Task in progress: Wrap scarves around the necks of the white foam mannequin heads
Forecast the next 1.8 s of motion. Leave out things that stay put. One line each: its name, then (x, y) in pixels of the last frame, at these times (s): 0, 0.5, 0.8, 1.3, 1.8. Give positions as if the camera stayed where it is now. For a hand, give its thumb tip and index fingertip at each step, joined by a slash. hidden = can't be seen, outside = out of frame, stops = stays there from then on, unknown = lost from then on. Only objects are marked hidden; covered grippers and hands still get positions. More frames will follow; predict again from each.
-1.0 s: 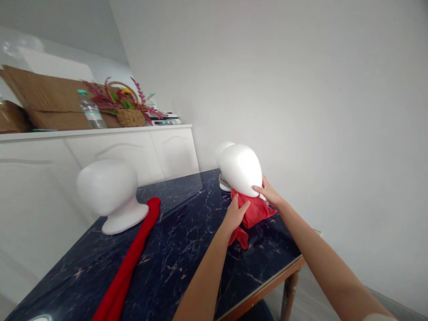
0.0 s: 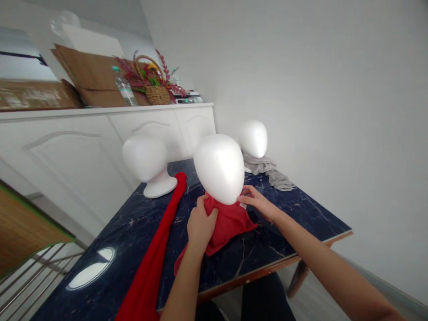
coral red scarf: (226, 224) (223, 222) (216, 216) (201, 215) (193, 205)
left hand: (213, 208)/(208, 199) (208, 209)/(208, 196) (198, 201)/(203, 197) (191, 212)/(191, 208) (180, 203)/(183, 197)
right hand: (239, 199)/(240, 190) (241, 196)/(242, 196) (246, 188)/(244, 189) (252, 186)/(251, 183) unknown

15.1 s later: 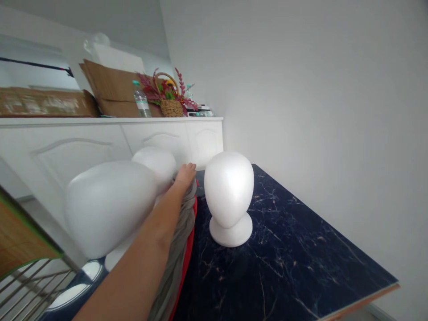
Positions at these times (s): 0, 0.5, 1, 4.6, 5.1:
white foam mannequin head: (229, 196) (229, 196) (236, 189) outside (157, 256)
gray scarf: (178, 250) (183, 286) stops
left hand: (195, 172)/(196, 176) (188, 187)/(196, 179) (225, 237)/(218, 209) outside unknown

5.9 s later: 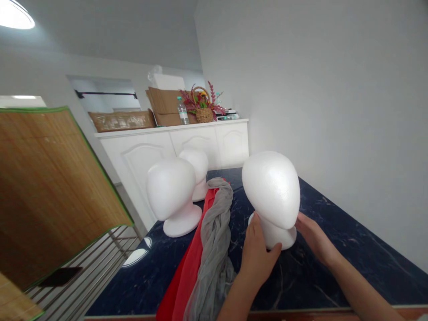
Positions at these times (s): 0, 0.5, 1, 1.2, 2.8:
gray scarf: (214, 251) (214, 251) (217, 225) (218, 225) (259, 208)
right hand: (296, 214)/(282, 207) (316, 213)/(305, 207) (310, 215)/(301, 209) (311, 214)/(302, 211) (293, 212)/(315, 215)

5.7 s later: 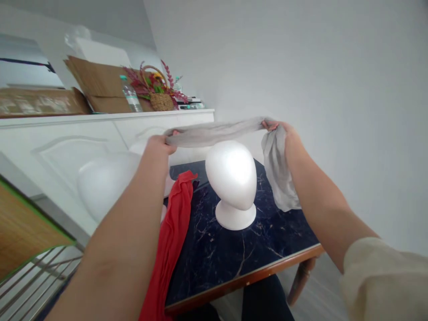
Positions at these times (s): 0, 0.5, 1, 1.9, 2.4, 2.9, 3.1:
gray scarf: (221, 132) (202, 189) (201, 194) (257, 224) (247, 233) (251, 239) (249, 236)
left hand: (161, 131)/(166, 128) (176, 180)/(177, 178) unknown
right hand: (268, 125)/(267, 127) (268, 182)/(267, 180) (279, 171)/(279, 173) (259, 214)/(254, 214) (238, 213)/(230, 213) unknown

